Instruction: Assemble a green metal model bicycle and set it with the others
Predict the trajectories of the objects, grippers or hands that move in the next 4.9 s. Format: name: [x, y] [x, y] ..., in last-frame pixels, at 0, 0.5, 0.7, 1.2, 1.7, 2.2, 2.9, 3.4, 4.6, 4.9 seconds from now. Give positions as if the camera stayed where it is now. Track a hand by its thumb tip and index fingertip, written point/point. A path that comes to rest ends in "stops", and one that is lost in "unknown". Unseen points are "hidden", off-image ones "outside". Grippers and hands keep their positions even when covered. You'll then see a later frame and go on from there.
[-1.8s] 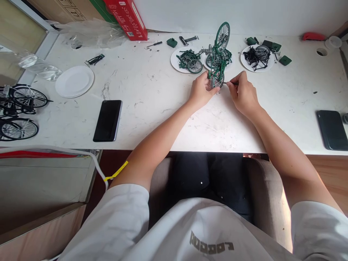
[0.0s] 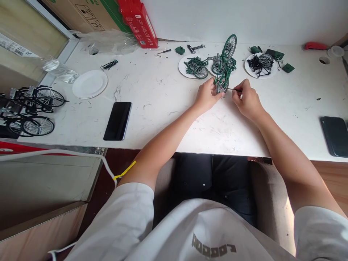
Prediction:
green model bicycle: [225, 65] [226, 66] [226, 65] [226, 65] [224, 60] [225, 56] [224, 60] stops
left hand: [227, 94]/[222, 83] [228, 93]/[222, 84] [226, 95]/[222, 83] [228, 94]/[222, 82] [226, 90]/[220, 80] [226, 86]/[221, 75] [224, 90]/[220, 79] stops
right hand: [229, 93]/[232, 88] [229, 90]/[231, 89] [229, 90]/[232, 90] [230, 89]/[230, 90] [231, 88]/[229, 97] [235, 84]/[231, 96] [230, 88]/[230, 89] [235, 85]/[229, 95] [234, 87]/[232, 86] [234, 87]/[232, 88]

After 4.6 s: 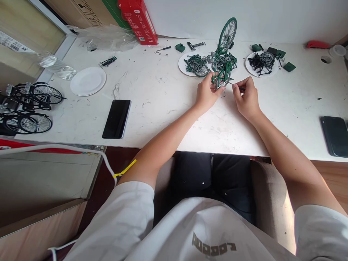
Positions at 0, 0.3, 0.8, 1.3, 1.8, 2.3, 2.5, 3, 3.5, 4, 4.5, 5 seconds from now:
left hand: [225, 84]/[221, 75] [225, 86]/[222, 76] [226, 86]/[222, 76] [227, 88]/[221, 79] [228, 89]/[222, 80] stops

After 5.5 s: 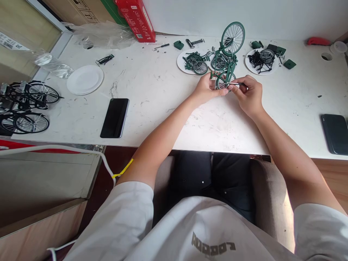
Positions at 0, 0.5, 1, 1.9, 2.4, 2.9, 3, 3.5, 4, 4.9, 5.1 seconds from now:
green model bicycle: [227, 58] [229, 59] [230, 60] [229, 62] [230, 62] [229, 62] [231, 62] [238, 65] [238, 64] [245, 71] [249, 69]
left hand: [229, 93]/[224, 76] [229, 95]/[226, 76] [227, 95]/[226, 78] [230, 96]/[226, 79] [229, 97]/[227, 81] [231, 96]/[228, 79] [231, 97]/[228, 80] [226, 96]/[229, 82] [226, 89]/[228, 80] [228, 84]/[229, 75] [229, 84]/[231, 72]
right hand: [229, 86]/[230, 85] [226, 86]/[231, 87] [226, 86]/[231, 86] [225, 88]/[233, 90] [224, 89]/[233, 90] [228, 83]/[232, 88] [229, 83]/[232, 88] [229, 84]/[234, 87] [234, 80]/[234, 86] [242, 74]/[242, 86] [245, 72]/[242, 83]

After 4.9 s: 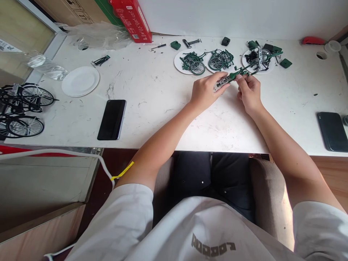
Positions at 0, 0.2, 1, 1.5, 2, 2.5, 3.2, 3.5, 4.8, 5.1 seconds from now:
green model bicycle: [242, 70] [246, 69] [246, 69] [245, 69] [247, 71] [247, 71] [249, 69] [251, 68] [252, 67] [253, 65]
left hand: [226, 84]/[227, 75] [226, 84]/[229, 72] [228, 84]/[229, 78] [230, 83]/[231, 76] [229, 84]/[228, 79] [229, 84]/[230, 76] [234, 84]/[230, 74] [228, 132]/[232, 99] [153, 114]/[198, 140] [162, 20]/[186, 55]
right hand: [239, 74]/[239, 85] [242, 72]/[239, 83] [243, 71]/[238, 82] [244, 72]/[239, 83] [242, 72]/[239, 83] [243, 74]/[236, 82] [245, 68]/[240, 81] stops

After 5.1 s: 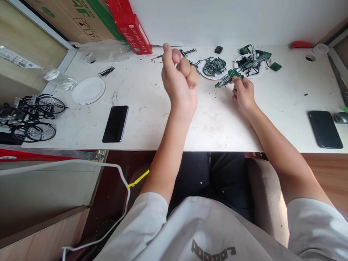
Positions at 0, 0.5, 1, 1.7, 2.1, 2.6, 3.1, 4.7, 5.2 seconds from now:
green model bicycle: [241, 70] [237, 72] [240, 74] [241, 74] [240, 75] [239, 74] [239, 75] [222, 60] [216, 59]
small screwdriver: hidden hidden hidden hidden hidden hidden hidden [241, 88] [237, 81]
left hand: [155, 39]/[178, 65] [221, 76]/[224, 77] [226, 90]/[226, 79] [221, 88]/[224, 79] [221, 88]/[224, 81] [221, 88]/[223, 81] [220, 86]/[223, 79] [224, 81]/[221, 78] [221, 74]/[220, 77]
right hand: [235, 74]/[233, 85] [232, 76]/[234, 88] [234, 76]/[235, 87] [235, 76]/[235, 86] [233, 76]/[234, 86] [229, 76]/[236, 86] [230, 76]/[237, 87] [242, 68]/[235, 80] [232, 77]/[229, 81]

